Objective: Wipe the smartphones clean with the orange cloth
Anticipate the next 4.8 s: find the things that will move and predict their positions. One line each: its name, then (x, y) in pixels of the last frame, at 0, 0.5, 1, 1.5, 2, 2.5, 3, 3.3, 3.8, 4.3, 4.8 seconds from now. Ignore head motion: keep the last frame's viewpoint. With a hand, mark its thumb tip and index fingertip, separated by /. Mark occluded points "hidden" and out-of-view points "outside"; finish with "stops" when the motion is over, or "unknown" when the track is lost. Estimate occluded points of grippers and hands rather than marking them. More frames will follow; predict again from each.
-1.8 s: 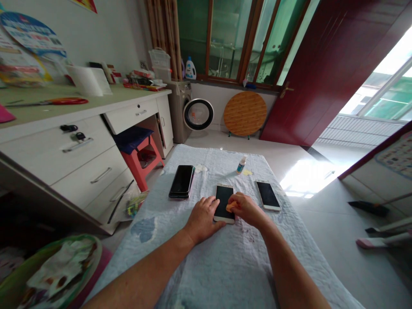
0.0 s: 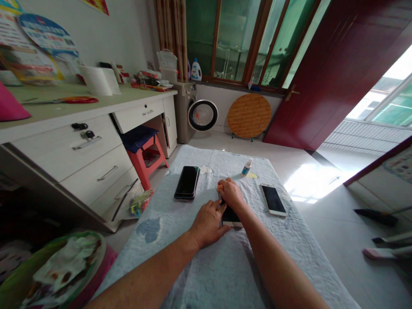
small orange cloth: (220, 189) (238, 189) (229, 203) (236, 213) (231, 188) (230, 187) (240, 198) (244, 216) (245, 209) (240, 190) (247, 220)
right hand: (220, 187)/(218, 186) (239, 188)/(236, 188) (230, 202)/(226, 204) (238, 215)/(233, 215) (231, 188)/(228, 187) (230, 186)/(227, 186) (241, 198)/(237, 197) (245, 218)/(240, 219) (246, 210)/(244, 210) (241, 188)/(240, 191) (247, 216)/(244, 220)

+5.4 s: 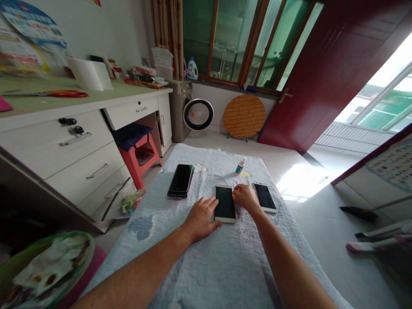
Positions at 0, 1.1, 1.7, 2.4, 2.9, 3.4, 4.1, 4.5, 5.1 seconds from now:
small orange cloth: (234, 194) (218, 180) (227, 183) (214, 182) (213, 191) (215, 209) (229, 186) (212, 183) (213, 205)
left hand: (222, 223)/(220, 202) (221, 223)/(219, 202) (222, 224)/(220, 203) (221, 224)/(219, 203) (220, 221)/(207, 186) (219, 220)/(207, 186) (222, 221)/(220, 203) (221, 222)/(220, 203) (219, 218)/(207, 186)
right hand: (235, 191)/(233, 192) (221, 179)/(216, 178) (231, 183)/(226, 184) (217, 180)/(213, 179) (213, 190)/(210, 193) (217, 213)/(210, 215) (230, 185)/(226, 185) (213, 183)/(209, 184) (214, 206)/(209, 208)

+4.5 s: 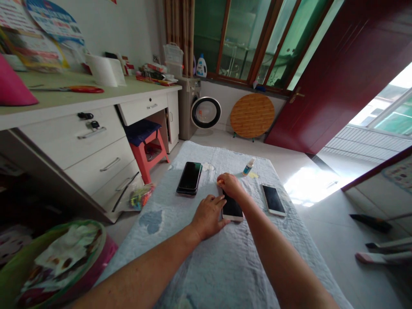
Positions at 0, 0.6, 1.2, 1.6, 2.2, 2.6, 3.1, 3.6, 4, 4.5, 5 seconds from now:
small orange cloth: (220, 182) (221, 204) (243, 219) (229, 221) (239, 223) (232, 223) (236, 223) (244, 209) (241, 217) (238, 197) (231, 196)
left hand: (229, 222)/(228, 203) (227, 218)/(216, 185) (223, 210)/(231, 207) (226, 211)/(232, 206) (224, 210)/(231, 207) (225, 211)/(231, 207) (225, 211)/(231, 207) (226, 214)/(231, 207) (228, 221)/(231, 205) (228, 221)/(231, 206) (229, 221)/(228, 200)
right hand: (221, 182)/(217, 183) (222, 205)/(217, 207) (245, 222)/(241, 219) (230, 220)/(226, 220) (238, 220)/(236, 220) (232, 219)/(230, 221) (236, 219)/(235, 220) (243, 208)/(243, 207) (240, 219)/(235, 220) (238, 198)/(234, 198) (230, 195)/(226, 197)

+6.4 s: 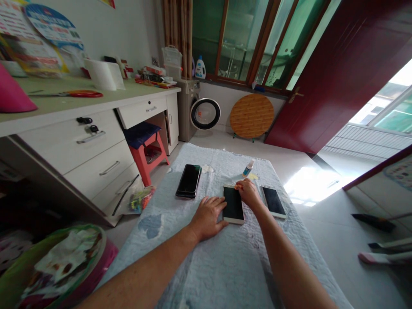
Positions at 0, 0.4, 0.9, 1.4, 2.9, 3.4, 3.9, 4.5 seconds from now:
small orange cloth: (238, 187) (226, 191) (233, 212) (227, 191) (241, 203) (233, 195) (231, 206) (240, 206)
left hand: (227, 224)/(229, 204) (227, 223)/(224, 194) (229, 223)/(228, 203) (228, 223)/(226, 197) (229, 223)/(229, 206) (229, 222)/(229, 206) (228, 222)/(228, 203) (229, 222)/(229, 207)
right hand: (238, 186)/(235, 186) (227, 190)/(223, 192) (233, 211)/(229, 215) (227, 190)/(224, 192) (239, 205)/(237, 205) (233, 194)/(230, 195) (231, 207)/(226, 208) (239, 207)/(234, 207)

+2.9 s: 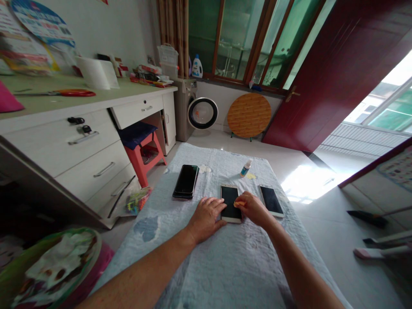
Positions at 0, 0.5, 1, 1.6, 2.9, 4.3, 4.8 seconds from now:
white smartphone: (230, 203) (231, 204) (230, 204) (230, 204) (228, 200) (221, 196) (226, 200)
small orange cloth: (239, 203) (231, 195) (229, 206) (238, 207) (245, 208) (235, 210) (242, 212)
left hand: (227, 223)/(227, 207) (227, 223)/(227, 207) (226, 222)/(226, 204) (227, 223)/(227, 207) (235, 224)/(226, 204) (217, 204)/(214, 189) (227, 217)/(221, 194)
right hand: (237, 205)/(235, 205) (231, 195)/(228, 195) (229, 207)/(224, 208) (237, 207)/(232, 207) (239, 202)/(236, 198) (229, 207)/(228, 207) (236, 206)/(235, 206)

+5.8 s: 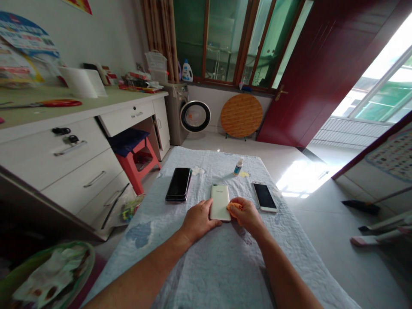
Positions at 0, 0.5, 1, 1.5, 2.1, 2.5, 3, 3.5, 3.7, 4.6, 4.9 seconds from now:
small orange cloth: (234, 207) (233, 208) (227, 206) (225, 186) (229, 215) (225, 189) (211, 185) (224, 184) (225, 184) (219, 182) (226, 182)
right hand: (229, 207)/(228, 207) (228, 208)/(226, 208) (227, 206)/(223, 207) (227, 183)/(224, 186) (229, 213)/(228, 222) (227, 188)/(224, 191) (212, 183)/(209, 185) (225, 183)/(222, 185) (227, 182)/(224, 185) (221, 180)/(219, 183) (228, 182)/(226, 184)

